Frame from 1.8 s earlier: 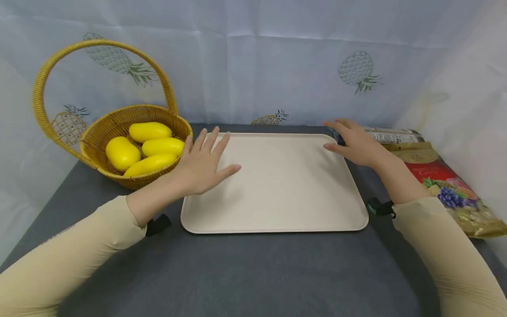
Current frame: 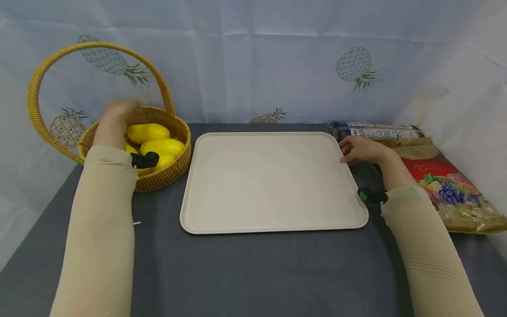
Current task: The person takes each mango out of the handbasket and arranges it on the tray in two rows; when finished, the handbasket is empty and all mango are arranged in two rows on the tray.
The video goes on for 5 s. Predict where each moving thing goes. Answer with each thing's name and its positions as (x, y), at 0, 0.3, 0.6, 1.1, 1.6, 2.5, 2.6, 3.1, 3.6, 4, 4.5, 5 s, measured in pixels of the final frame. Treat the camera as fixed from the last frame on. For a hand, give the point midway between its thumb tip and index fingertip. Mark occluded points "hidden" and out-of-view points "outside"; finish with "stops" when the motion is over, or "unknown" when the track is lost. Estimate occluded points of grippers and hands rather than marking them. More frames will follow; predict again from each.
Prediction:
yellow mango: (149, 133) (149, 133) (149, 133) (151, 133) (151, 130) (162, 114) (167, 112) (210, 110) (245, 116) (266, 124) (286, 138) (297, 142)
left hand: (121, 97) (127, 110) (135, 119) (141, 122) (133, 118) (153, 97) (160, 95) (205, 93) (243, 100) (265, 108) (286, 131) (296, 132)

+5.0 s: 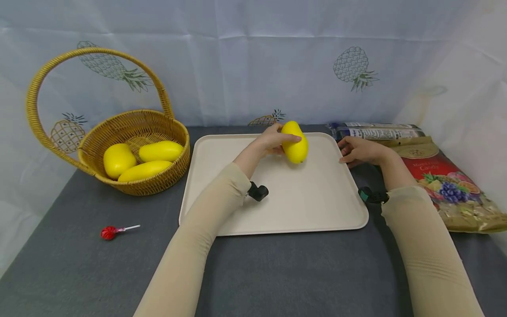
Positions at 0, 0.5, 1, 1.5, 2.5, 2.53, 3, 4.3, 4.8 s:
left hand: (294, 133) (297, 137) (295, 134) (294, 134) (280, 117) (279, 116) (268, 99) (176, 84) (153, 98)

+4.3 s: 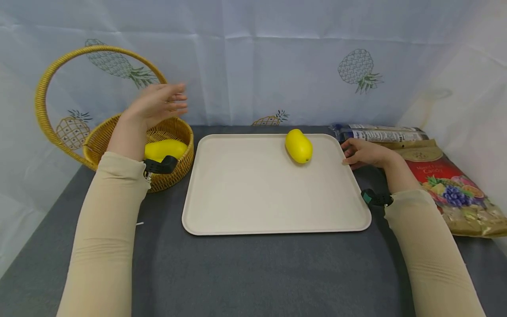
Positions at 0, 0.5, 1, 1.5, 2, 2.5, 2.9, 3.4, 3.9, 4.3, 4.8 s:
yellow mango: (166, 150) (166, 150) (166, 150) (166, 150) (166, 149) (167, 148) (167, 132) (194, 110) (233, 110) (253, 116) (271, 130)
left hand: (182, 83) (159, 96) (157, 112) (164, 133) (166, 143) (163, 145) (165, 124) (187, 95) (228, 96) (250, 102) (270, 115)

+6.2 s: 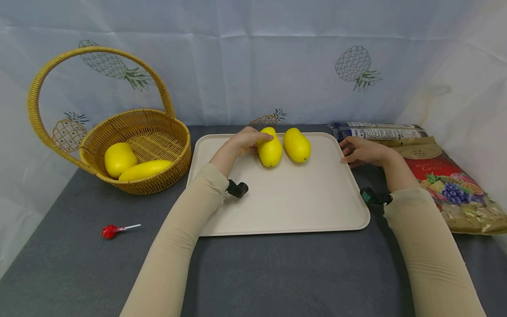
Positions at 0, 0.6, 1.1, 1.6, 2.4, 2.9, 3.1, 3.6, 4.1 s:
left hand: (269, 139) (267, 137) (266, 137) (264, 136) (256, 115) (234, 97) (218, 90) (170, 84) (131, 91)

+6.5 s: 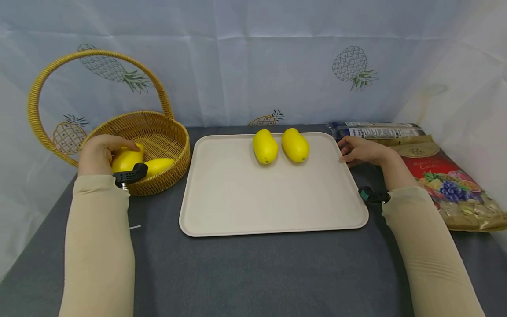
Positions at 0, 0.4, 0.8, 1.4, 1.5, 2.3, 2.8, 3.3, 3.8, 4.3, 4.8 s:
yellow mango: (128, 158) (130, 143) (144, 118) (188, 114) (194, 115) (242, 134) (265, 149) (285, 162) (299, 177) (308, 188) (311, 193)
left hand: (123, 150) (118, 127) (137, 100) (187, 94) (194, 96) (244, 116) (269, 131) (289, 144) (305, 164) (314, 175) (314, 176)

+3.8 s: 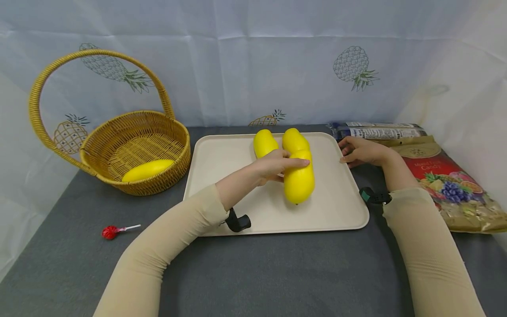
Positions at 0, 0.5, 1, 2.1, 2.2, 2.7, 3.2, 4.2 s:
yellow mango: (299, 177) (308, 188) (311, 194) stops
left hand: (305, 164) (314, 175) (314, 176) (313, 180) (312, 180) (310, 180) (306, 170) (267, 117)

